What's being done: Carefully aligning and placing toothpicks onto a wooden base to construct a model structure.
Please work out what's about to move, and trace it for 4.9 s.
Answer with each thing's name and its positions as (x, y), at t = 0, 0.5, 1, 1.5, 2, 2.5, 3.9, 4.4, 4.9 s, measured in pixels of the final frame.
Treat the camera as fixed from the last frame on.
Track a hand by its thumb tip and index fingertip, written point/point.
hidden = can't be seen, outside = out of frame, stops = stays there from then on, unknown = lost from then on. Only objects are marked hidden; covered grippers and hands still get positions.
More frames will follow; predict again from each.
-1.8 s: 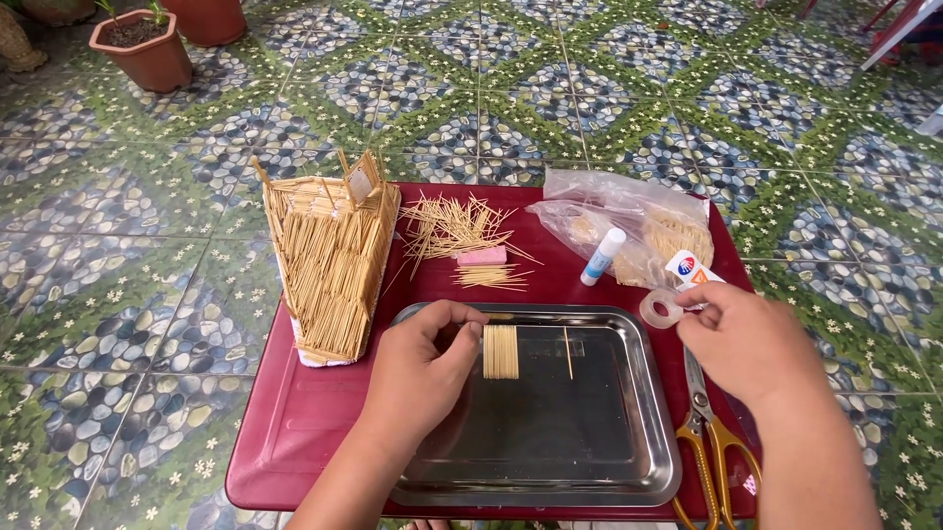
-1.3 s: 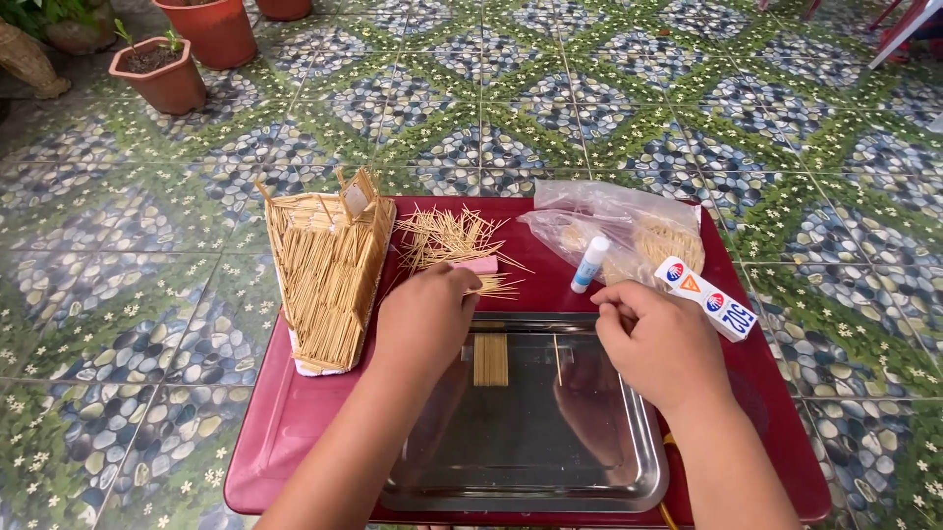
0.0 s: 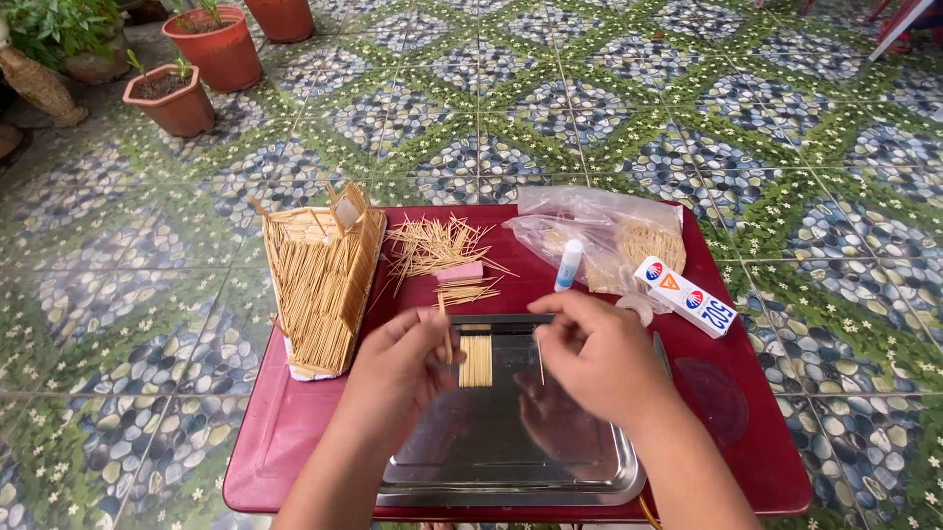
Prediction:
wooden toothpick: (445, 327) (480, 385) (475, 389) (474, 394) (480, 391) (492, 386) (478, 384) stops
left hand: (445, 315)/(444, 335) (481, 365)/(481, 373) (473, 363)/(489, 366) (476, 370)/(483, 377) (482, 371)/(487, 380) (450, 384)/(442, 382) (471, 373)/(460, 386) (486, 384)/(479, 396) (480, 377)/(477, 389)
right hand: (546, 335)/(529, 318) (465, 436)/(462, 319) (463, 435)/(465, 332) (483, 377)/(474, 348) (493, 362)/(491, 374) (508, 354)/(511, 368) (471, 413)/(478, 349) (506, 384)/(454, 347) (512, 381)/(482, 366)

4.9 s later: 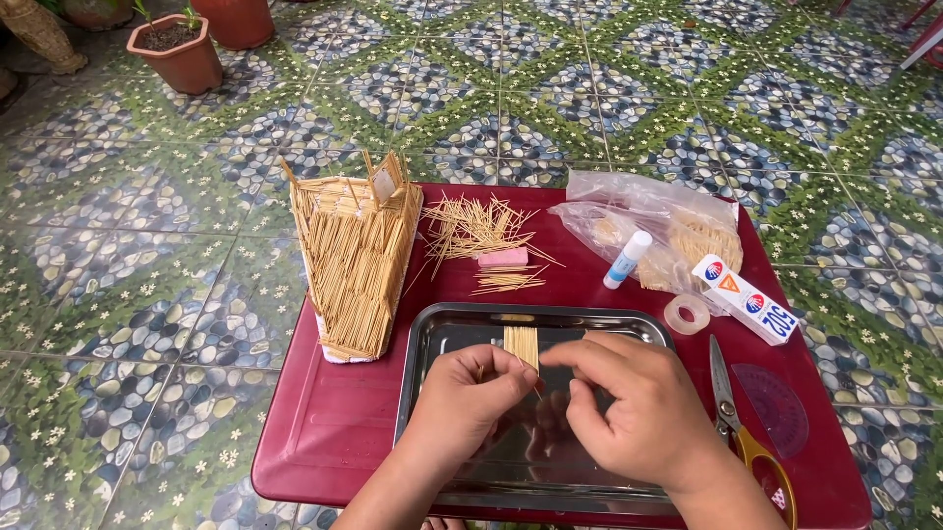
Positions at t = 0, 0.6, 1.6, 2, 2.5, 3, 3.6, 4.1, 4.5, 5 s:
wooden toothpick: (536, 384) (535, 387) (535, 396) (540, 384) (544, 386) (545, 379) (545, 394) (545, 401) (555, 390) (564, 400)
left hand: (533, 371)/(529, 383) (532, 367)/(525, 381) (539, 383)/(532, 395) (539, 378)/(536, 386) (552, 389)/(545, 404) (546, 382)/(537, 397) (553, 388)/(544, 403) (554, 397)/(541, 409) (554, 408)/(540, 419) (555, 413)/(553, 407)
right hand: (580, 381)/(548, 361) (561, 401)/(551, 403) (539, 425)/(532, 351) (543, 410)/(533, 334) (571, 336)/(569, 346) (548, 372)/(547, 378) (537, 377)/(540, 384) (549, 359)/(549, 368) (555, 373)/(554, 381) (573, 402)/(575, 408)

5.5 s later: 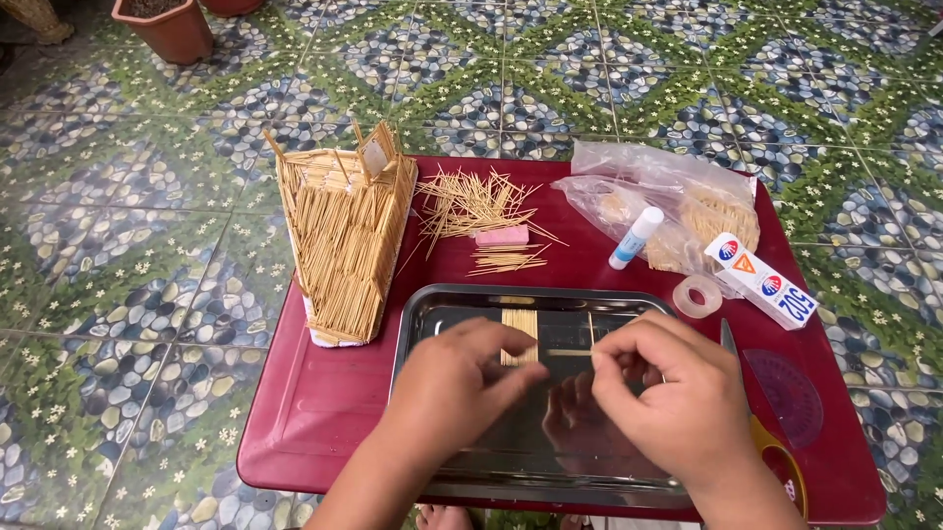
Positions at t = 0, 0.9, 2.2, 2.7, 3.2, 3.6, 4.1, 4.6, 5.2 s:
wooden toothpick: (575, 352) (555, 328) (536, 339) stops
left hand: (539, 372)/(526, 351) (524, 355)/(535, 312) (523, 373)/(539, 334) (522, 374)/(540, 332) (523, 374)/(539, 336) (525, 374)/(537, 336) (523, 374)/(537, 335) (524, 373)/(536, 337) (524, 375)/(518, 372)
right hand: (606, 355)/(602, 371) (563, 329)/(580, 358) (546, 361)/(553, 368) (546, 363)/(558, 374) (544, 363)/(556, 374) (544, 365)/(556, 375) (544, 367)/(545, 367) (552, 372)/(555, 377) (555, 384)/(563, 385)

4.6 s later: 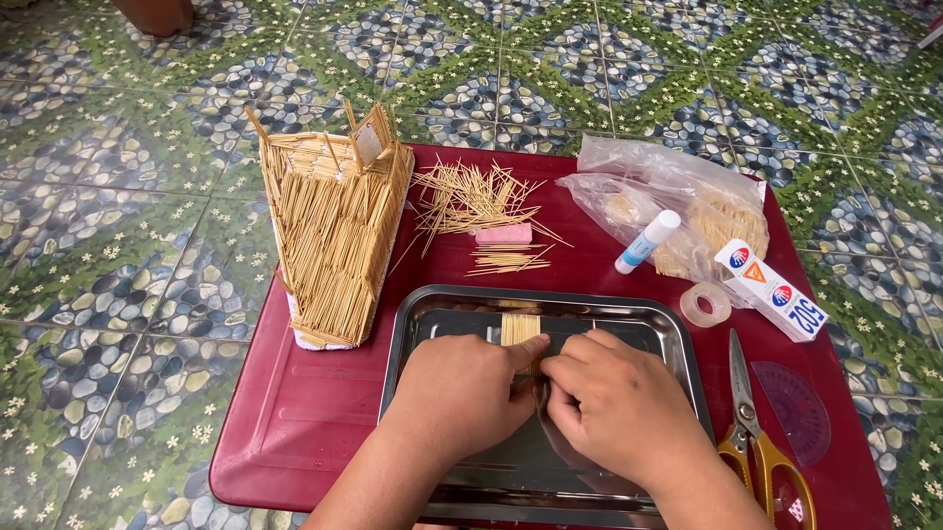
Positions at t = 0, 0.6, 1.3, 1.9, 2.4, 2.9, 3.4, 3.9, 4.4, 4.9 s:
left hand: (527, 383)/(539, 343) (526, 384)/(519, 381) (519, 383)/(528, 366) (510, 391)/(534, 369) (508, 392)/(527, 383) (509, 390)/(535, 372) (505, 392)/(528, 381) (510, 390)/(527, 385) stops
right hand: (557, 382)/(559, 387) (559, 394)/(566, 395) (572, 358)/(547, 323) (558, 357)/(553, 332) (556, 343)/(550, 329) (562, 339)/(541, 309) (567, 337)/(540, 315) stops

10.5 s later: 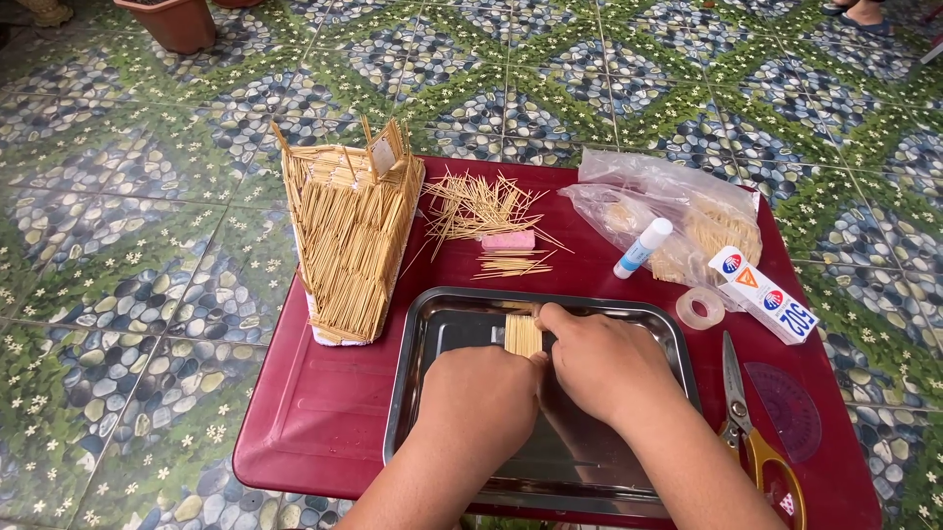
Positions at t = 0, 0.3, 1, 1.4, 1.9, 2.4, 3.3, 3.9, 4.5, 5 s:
left hand: (514, 385)/(527, 390) (514, 385)/(529, 390) (515, 385)/(527, 391) (513, 386)/(529, 391) (514, 385)/(527, 394) (513, 385)/(529, 390) (524, 374)/(534, 370) (520, 371)/(528, 373) (512, 378)/(530, 380) (517, 378)/(528, 381)

